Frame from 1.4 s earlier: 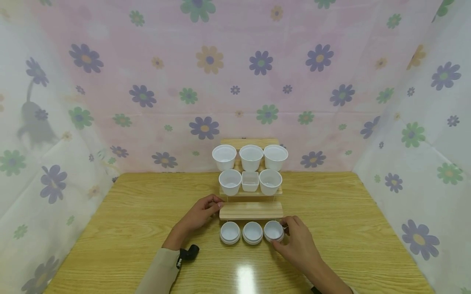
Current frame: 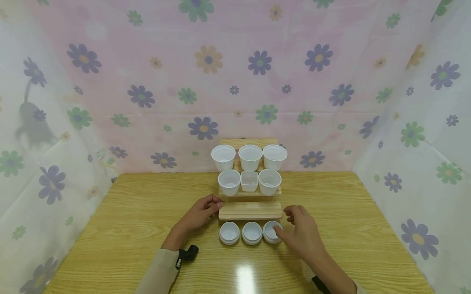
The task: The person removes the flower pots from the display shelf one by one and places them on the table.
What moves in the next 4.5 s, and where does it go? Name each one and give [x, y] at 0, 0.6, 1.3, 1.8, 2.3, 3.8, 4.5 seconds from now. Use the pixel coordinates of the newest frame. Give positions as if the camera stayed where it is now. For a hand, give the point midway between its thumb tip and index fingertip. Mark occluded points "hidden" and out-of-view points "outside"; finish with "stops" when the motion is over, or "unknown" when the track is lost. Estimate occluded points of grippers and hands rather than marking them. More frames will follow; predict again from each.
right hand: [274, 220] [274, 210] [273, 198] [272, 193] [270, 187] [265, 182] [267, 183]

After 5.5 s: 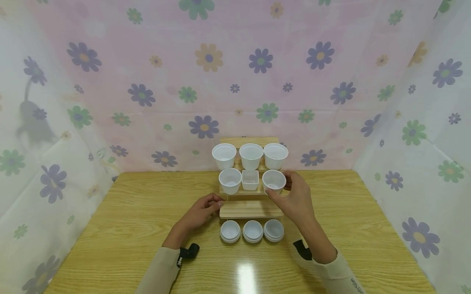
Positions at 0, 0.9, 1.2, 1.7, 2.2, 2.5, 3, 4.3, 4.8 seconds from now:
medium round white pot: [274, 182] [273, 192] [271, 196] [265, 201] [260, 206] [255, 209] [248, 216] [234, 228] [230, 235]
right hand: [268, 183] [268, 194] [266, 199] [261, 204] [254, 208] [249, 211] [243, 219] [230, 232] [225, 237]

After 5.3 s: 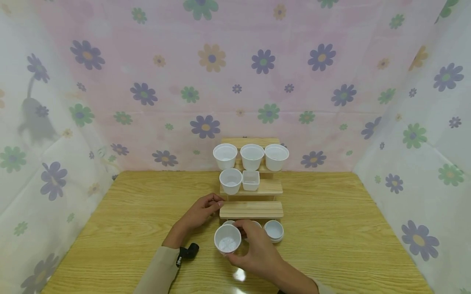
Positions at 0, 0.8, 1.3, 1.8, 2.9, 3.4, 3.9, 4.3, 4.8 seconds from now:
medium round white pot: [227, 239] [226, 247] [226, 250] stops
right hand: [224, 240] [221, 246] [221, 251] [222, 253] [227, 241] [238, 220] [247, 202] [252, 192] [253, 186]

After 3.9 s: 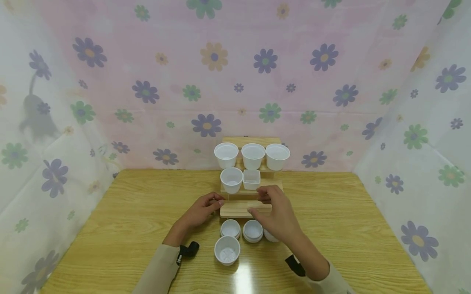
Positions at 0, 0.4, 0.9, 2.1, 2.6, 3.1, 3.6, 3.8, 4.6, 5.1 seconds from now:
square white pot: [252, 180] [252, 180] [252, 180] [252, 179] [252, 179] [252, 179] [253, 179] [253, 180] [254, 189] [254, 195]
right hand: [248, 201] [253, 191] [254, 186] [251, 180] [251, 180] [251, 180] [250, 179] [250, 180] [253, 189] [252, 195]

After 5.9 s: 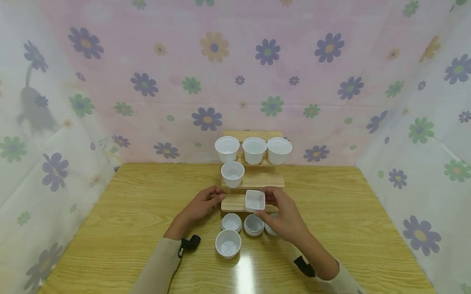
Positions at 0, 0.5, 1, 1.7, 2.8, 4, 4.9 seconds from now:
square white pot: [255, 201] [255, 204] [253, 208] [253, 214] [255, 226] [255, 238] [254, 246]
right hand: [254, 202] [253, 205] [251, 210] [252, 216] [255, 227] [254, 241] [253, 248]

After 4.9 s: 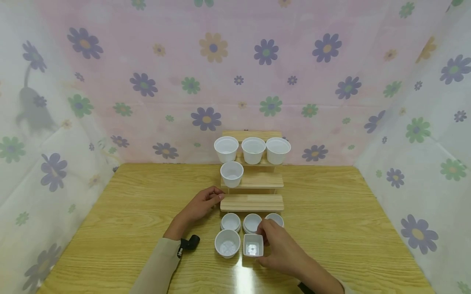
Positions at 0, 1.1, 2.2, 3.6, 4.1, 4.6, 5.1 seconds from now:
right hand: [252, 248] [252, 249] [252, 236] [250, 207] [250, 204] [248, 197] [243, 190]

